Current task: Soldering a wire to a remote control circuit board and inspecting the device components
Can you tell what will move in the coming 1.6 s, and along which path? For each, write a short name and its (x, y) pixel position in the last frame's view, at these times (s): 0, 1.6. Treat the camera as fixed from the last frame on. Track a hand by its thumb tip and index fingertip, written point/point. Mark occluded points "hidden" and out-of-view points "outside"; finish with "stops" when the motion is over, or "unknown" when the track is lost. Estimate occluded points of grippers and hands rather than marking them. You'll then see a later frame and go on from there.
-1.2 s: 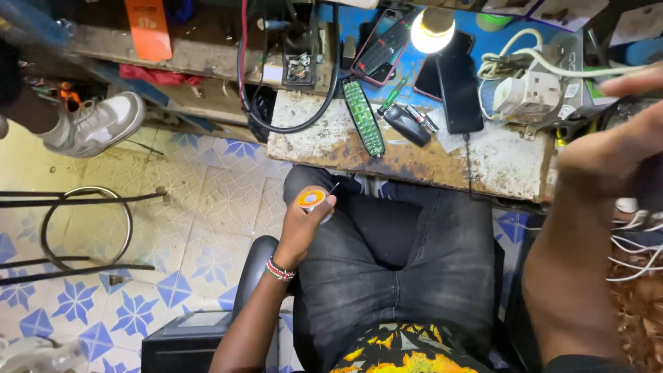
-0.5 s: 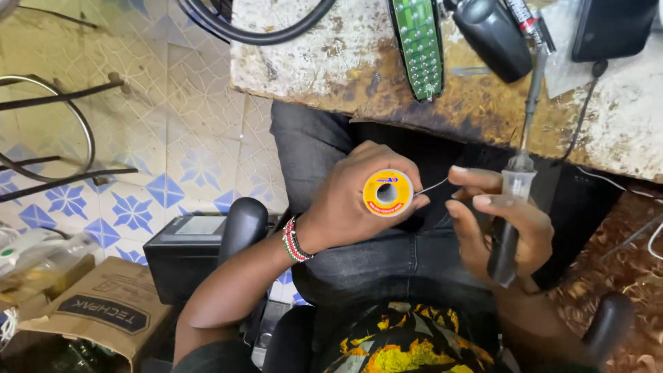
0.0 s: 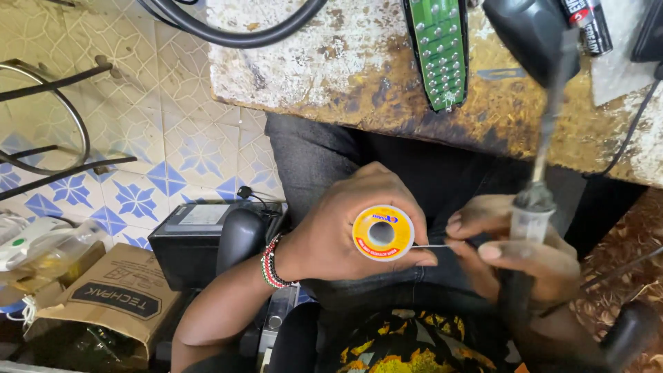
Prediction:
solder wire spool with yellow label: (382, 233) (330, 137)
soldering iron: (535, 197) (624, 195)
left hand: (436, 262)/(419, 241) (389, 131)/(380, 112)
right hand: (451, 254)/(484, 245) (624, 273)/(646, 273)

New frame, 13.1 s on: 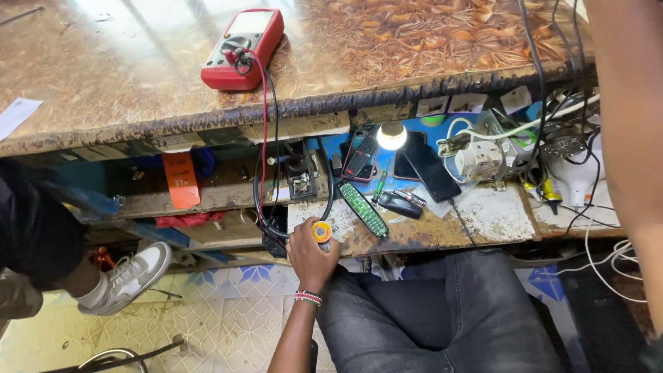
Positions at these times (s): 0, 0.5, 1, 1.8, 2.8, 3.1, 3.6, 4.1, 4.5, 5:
opened remote control with green circuit board: (363, 209) (363, 209) (363, 209) (364, 208) (387, 260) (392, 264) (390, 263) (391, 266) (390, 265) (348, 254)
left hand: (331, 241)/(316, 220) (327, 243)/(313, 223) (326, 243)/(313, 223) (346, 243)/(317, 223) (398, 269)/(409, 277) (395, 268)/(407, 282) (395, 271)/(407, 282) (396, 271)/(407, 282) (393, 268)/(404, 280) (348, 250)/(362, 244)

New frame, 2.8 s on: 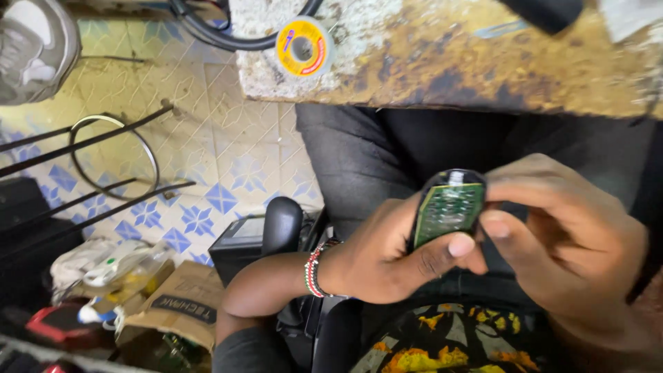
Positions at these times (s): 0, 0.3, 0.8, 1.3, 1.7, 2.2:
opened remote control with green circuit board: (448, 212) (455, 223) (451, 226) (452, 229) (451, 226) (357, 164)
left hand: (465, 244)/(480, 239) (461, 251)/(471, 250) (460, 255)/(471, 252) (461, 257)/(472, 254) (458, 253)/(466, 247) (357, 178)/(396, 133)
right hand: (489, 213)/(480, 185) (486, 237)/(508, 181) (478, 229)/(488, 182) (477, 231)/(487, 183) (485, 237)/(508, 159) (428, 268)/(419, 256)

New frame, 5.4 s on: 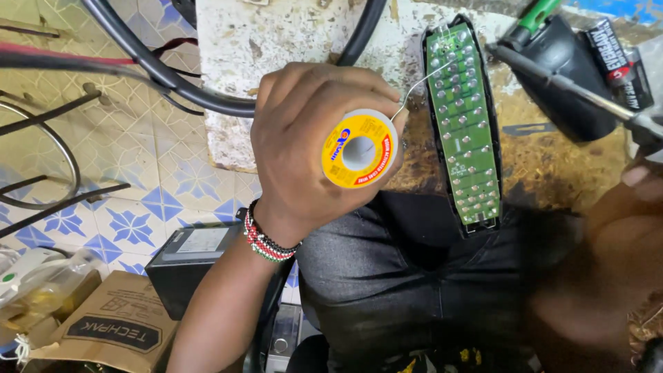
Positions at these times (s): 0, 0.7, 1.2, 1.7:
soldering iron: (616, 111) (591, 129) stops
left hand: (403, 121)/(391, 109) (395, 134)/(389, 117) (393, 130)/(388, 115) (394, 127)/(392, 113)
right hand: (631, 164)/outside (603, 195)/(617, 188) (600, 210)/(599, 212) (560, 188)/(602, 192)

